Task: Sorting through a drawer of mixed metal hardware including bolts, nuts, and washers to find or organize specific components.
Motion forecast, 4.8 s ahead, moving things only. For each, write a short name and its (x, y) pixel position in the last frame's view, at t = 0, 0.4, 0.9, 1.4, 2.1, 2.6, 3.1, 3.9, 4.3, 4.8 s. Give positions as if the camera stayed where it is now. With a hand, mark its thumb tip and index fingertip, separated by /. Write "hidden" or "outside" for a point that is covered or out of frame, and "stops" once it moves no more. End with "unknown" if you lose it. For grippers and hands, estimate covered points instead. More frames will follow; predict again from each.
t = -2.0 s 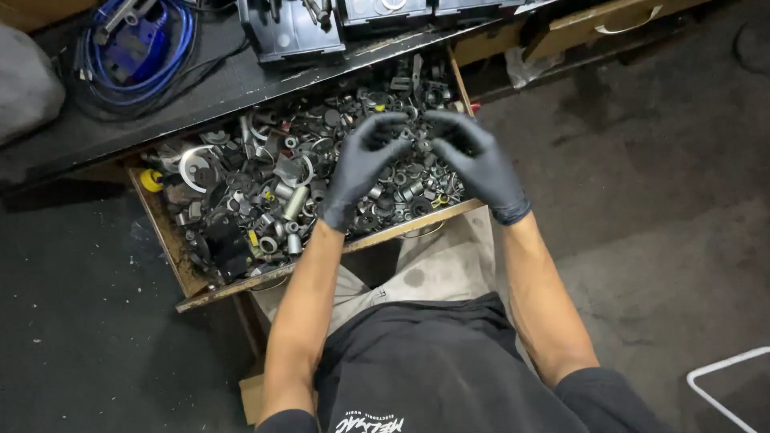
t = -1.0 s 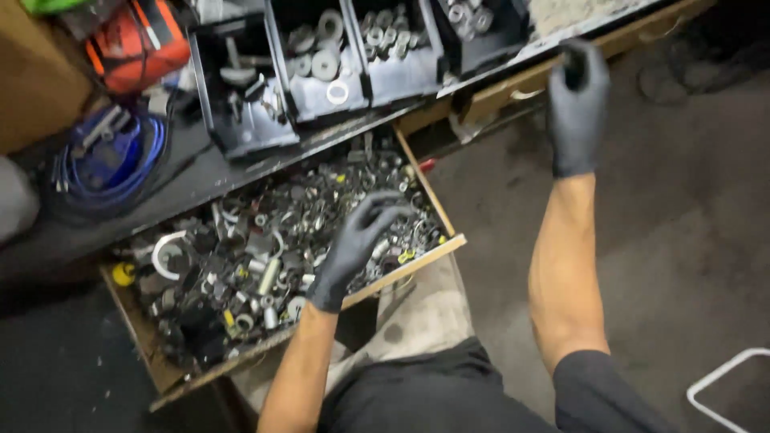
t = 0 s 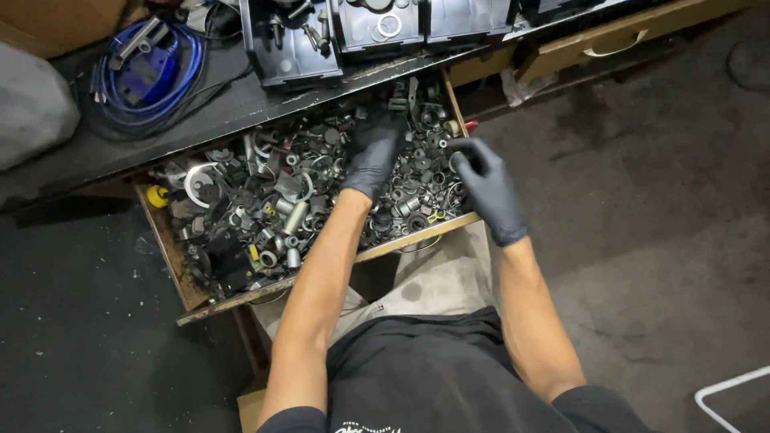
silver flanged washer: hidden (409, 167) (417, 185) (424, 190) (492, 38) hidden hidden hidden hidden hidden
short dull metal sleeve: hidden hidden hidden hidden hidden hidden (390, 171) (433, 198) (442, 210) (453, 218)
left hand: (399, 136)/(399, 122) (408, 174)/(403, 167) (408, 193)/(399, 175) (412, 194)/(411, 182) (351, 164)/(351, 146) (379, 129)/(384, 127) (398, 184)/(377, 130) (422, 214)/(418, 185) (429, 222)/(434, 197) (451, 236)/(447, 213)
right hand: (455, 158)/(446, 143) (404, 179)/(403, 149) (417, 197)/(432, 172) (424, 199)/(435, 173) (460, 18)/outside (464, 147)/(459, 120) (410, 193)/(419, 150) (453, 200)/(428, 190) (456, 205)/(428, 204) (463, 208)/(435, 211)

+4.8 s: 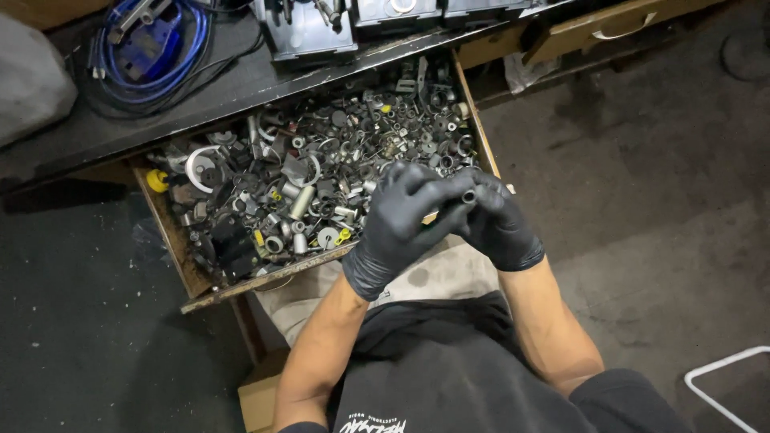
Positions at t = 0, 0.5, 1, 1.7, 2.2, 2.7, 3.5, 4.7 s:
short dull metal sleeve: (469, 196) (481, 181) (534, 152) (611, 71) hidden hidden hidden hidden
left hand: (469, 212)/(465, 189) (482, 193)/(492, 161) (497, 191)/(507, 163) (464, 203)/(467, 180) (405, 161)/(397, 141) (397, 94)/(402, 91) (414, 158)/(429, 137) (437, 122)/(436, 88)
right hand: (478, 187)/(448, 191) (481, 183)/(458, 171) (527, 161)/(536, 139) (601, 80)/(624, 64) (591, 33)/(618, 13) (451, 150)/(447, 136) (443, 165)/(442, 138) (498, 133)/(502, 104)

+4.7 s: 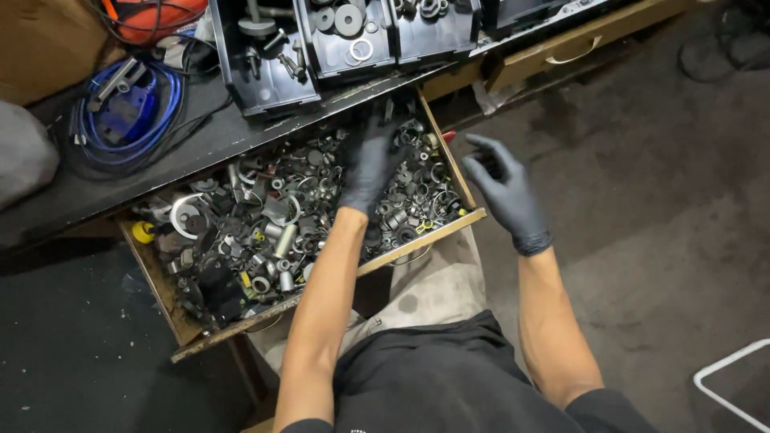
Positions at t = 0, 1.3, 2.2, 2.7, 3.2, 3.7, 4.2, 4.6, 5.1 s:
black plastic clamp: hidden hidden (509, 173) (517, 177) (521, 177) (496, 178) outside hidden hidden
round silver flanged disc: hidden hidden (446, 200) (437, 185) (456, 174) hidden hidden hidden hidden
left hand: (414, 151)/(409, 120) (392, 149)/(385, 134) (436, 200)/(433, 206) (448, 191)/(428, 177) (475, 194)/(465, 150) (481, 198)/(490, 130) (472, 213)/(473, 167) (417, 197)/(410, 169) (388, 133)/(383, 124)
right hand: (468, 160)/(469, 133) outside (525, 163)/(516, 136) (529, 170)/(520, 145) (539, 170)/(526, 145) (506, 175)/(506, 156) outside outside (488, 150)/(484, 144)

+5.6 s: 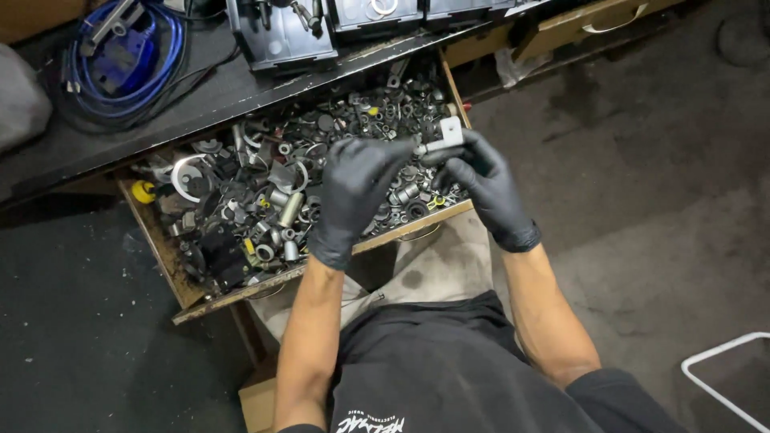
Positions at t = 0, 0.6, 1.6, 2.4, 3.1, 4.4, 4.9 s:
curved flat metal bracket: (443, 137) (463, 156) hidden hidden hidden hidden hidden
small dark bushing: hidden hidden hidden hidden hidden (391, 219) (507, 135)
left hand: (406, 161)/(411, 140) (417, 173)/(425, 159) (419, 134)/(416, 134) (383, 157)/(380, 145) (378, 117)/(382, 118) (381, 216)/(401, 205) (395, 184)/(406, 148)
right hand: (449, 160)/(448, 130) (489, 166)/(486, 153) (505, 142)/(509, 123) (440, 12)/outside (447, 166)/(440, 146) (386, 227)/(382, 204) (494, 128)/(501, 116)

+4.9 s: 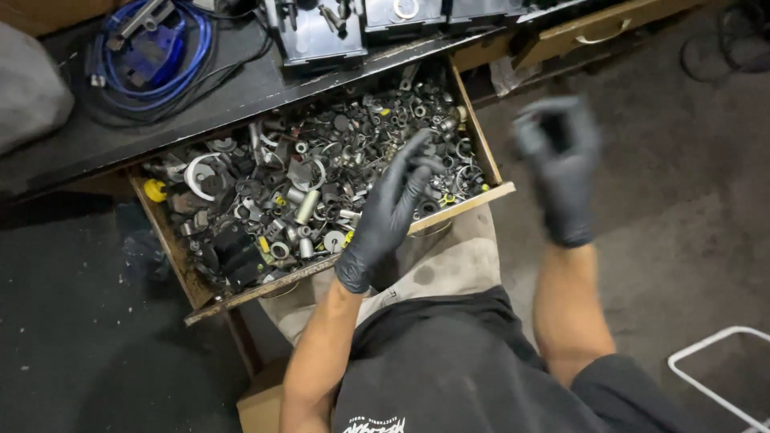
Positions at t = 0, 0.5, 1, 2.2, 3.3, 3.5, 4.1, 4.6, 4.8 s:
shiny silver spacer: hidden hidden hidden (446, 174) (408, 201) (408, 204) (497, 135) hidden hidden
left hand: (425, 171)/(431, 140) (408, 167)/(401, 146) (415, 96)/(410, 104) (450, 169)/(450, 166) (404, 201)/(408, 192) (391, 194)/(399, 214) (434, 196)/(436, 185) (424, 181)/(423, 159) (397, 134)/(393, 136)

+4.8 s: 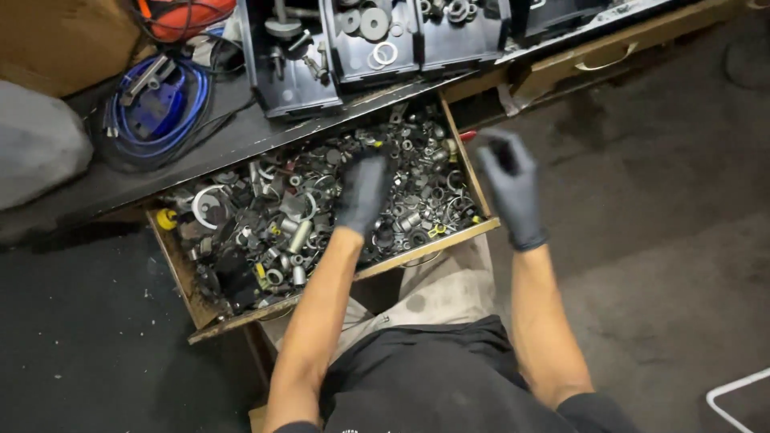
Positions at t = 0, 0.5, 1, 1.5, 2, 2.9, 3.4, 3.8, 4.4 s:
wooden drawer of hardware: (320, 210) (320, 210) (320, 210) (320, 210) (320, 210) (318, 205) (324, 204) (325, 226) (318, 237)
metal hex nut: hidden hidden hidden (408, 188) (422, 181) hidden hidden hidden hidden
left hand: (392, 165)/(390, 165) (379, 144)/(383, 146) (381, 150)/(385, 151) (403, 198)/(398, 184) (385, 203)/(377, 191) (300, 288)/(291, 299) (297, 285)/(293, 291) (306, 310)/(304, 312) (340, 282)/(338, 281)
right hand: (483, 145)/(486, 127) (462, 184)/(462, 167) (429, 184)/(423, 171) (404, 196)/(396, 171) (405, 189)/(404, 172) (440, 252)/(440, 226) (443, 252)/(447, 236) (426, 234)/(432, 229) (400, 204)/(398, 186)

